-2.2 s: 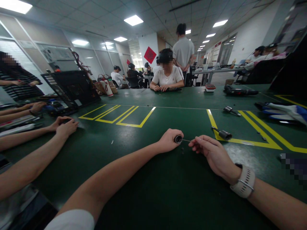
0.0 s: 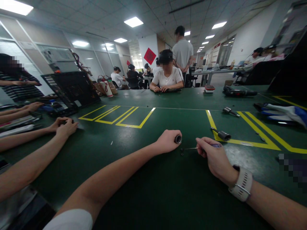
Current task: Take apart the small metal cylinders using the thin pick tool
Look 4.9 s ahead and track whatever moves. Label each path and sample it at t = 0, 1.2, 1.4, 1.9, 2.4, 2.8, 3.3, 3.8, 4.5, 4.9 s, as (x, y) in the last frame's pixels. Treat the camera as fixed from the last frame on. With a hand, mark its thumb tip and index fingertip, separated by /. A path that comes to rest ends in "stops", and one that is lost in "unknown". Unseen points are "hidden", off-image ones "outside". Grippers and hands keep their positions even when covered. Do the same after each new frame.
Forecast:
purple-handled thin pick tool: (201, 148) (195, 144) (195, 144) (187, 150) (179, 155) (203, 135) (224, 133) (218, 138) (204, 149) (201, 154)
small metal cylinder with shaft: (177, 139) (181, 148) (179, 151) (190, 140) (198, 132) (204, 126) hidden hidden (230, 130) (230, 130)
small metal cylinder with shaft: (223, 135) (223, 135) (223, 135) (225, 133) (216, 119) (182, 117) (180, 134) (181, 140) (177, 140) (179, 142)
left hand: (180, 143)/(180, 141) (185, 163)/(190, 148) (178, 151)/(186, 141) (230, 137)/(234, 132) (216, 125)/(225, 122) (188, 126)/(192, 116) (184, 143)/(189, 135) (183, 147)/(187, 137) (183, 147)/(181, 140) (184, 145)/(181, 143)
right hand: (195, 138)/(197, 148) (188, 143)/(184, 141) (187, 144)/(185, 141) (157, 167)/(154, 156) (178, 152)/(171, 154) (204, 138)/(198, 138) (225, 133)/(219, 133) unknown

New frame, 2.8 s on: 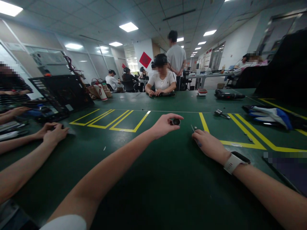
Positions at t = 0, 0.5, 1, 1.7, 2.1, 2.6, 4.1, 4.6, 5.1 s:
purple-handled thin pick tool: (196, 138) (216, 136) (210, 141) (196, 152) (192, 158) (194, 152) (192, 154) stops
small metal cylinder with shaft: (196, 129) hidden hidden (217, 134) stops
small metal cylinder with shaft: (175, 121) (174, 138) (175, 143) (171, 144) (172, 146) (171, 144) (174, 149) (172, 147) (171, 144)
left hand: (180, 129)/(184, 120) (177, 147)/(182, 138) (177, 151)/(180, 141) (177, 150)/(175, 144) (178, 149)/(175, 147) (179, 148)/(175, 146) (180, 153)/(178, 150) (179, 151)/(176, 149) (180, 149)/(175, 147)
right hand: (197, 140)/(192, 140) (216, 135)/(211, 136) unknown

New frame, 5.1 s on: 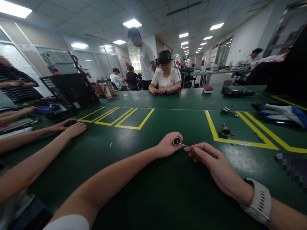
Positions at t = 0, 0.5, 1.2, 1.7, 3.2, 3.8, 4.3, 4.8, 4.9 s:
purple-handled thin pick tool: (197, 149) (199, 156) (202, 153) (198, 151) (212, 150) (203, 149) (203, 146) (228, 128) (239, 121)
small metal cylinder with shaft: (177, 141) (178, 144) (172, 136) (169, 135) (178, 143) (183, 152) (182, 148) (200, 137) (203, 136)
left hand: (185, 147)/(180, 144) (185, 149)/(182, 146) (181, 145)/(182, 146) (178, 142)/(179, 144) (187, 152)/(183, 144) (192, 164)/(194, 158) (193, 158)/(191, 156) (215, 146)/(213, 144) (219, 145)/(214, 143)
right hand: (195, 147)/(190, 150) (192, 154)/(187, 154) (193, 152)/(189, 153) (192, 151)/(188, 150) (205, 145)/(199, 148) (195, 146)/(192, 148) (197, 145)/(194, 146) (219, 123)/(215, 123) (231, 117)/(226, 117)

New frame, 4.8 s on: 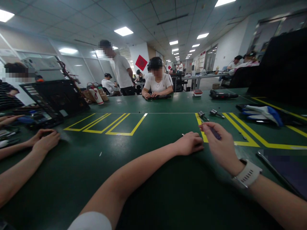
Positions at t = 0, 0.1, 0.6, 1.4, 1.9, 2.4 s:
purple-handled thin pick tool: (213, 131) (222, 124) (225, 127) (222, 130) (201, 142) (201, 146)
small metal cylinder with shaft: (190, 141) (194, 139) (202, 137) (195, 142) (178, 176) (181, 188)
left hand: (204, 148)/(203, 147) (207, 147)/(204, 146) (216, 144)/(214, 140) (209, 151)/(206, 150) (194, 198)/(192, 193) (184, 199)/(189, 181)
right hand: (204, 127)/(202, 126) (215, 121)/(212, 120) (218, 125)/(217, 124) (215, 129)/(215, 127) (193, 142)/(190, 140) (192, 139)/(193, 148)

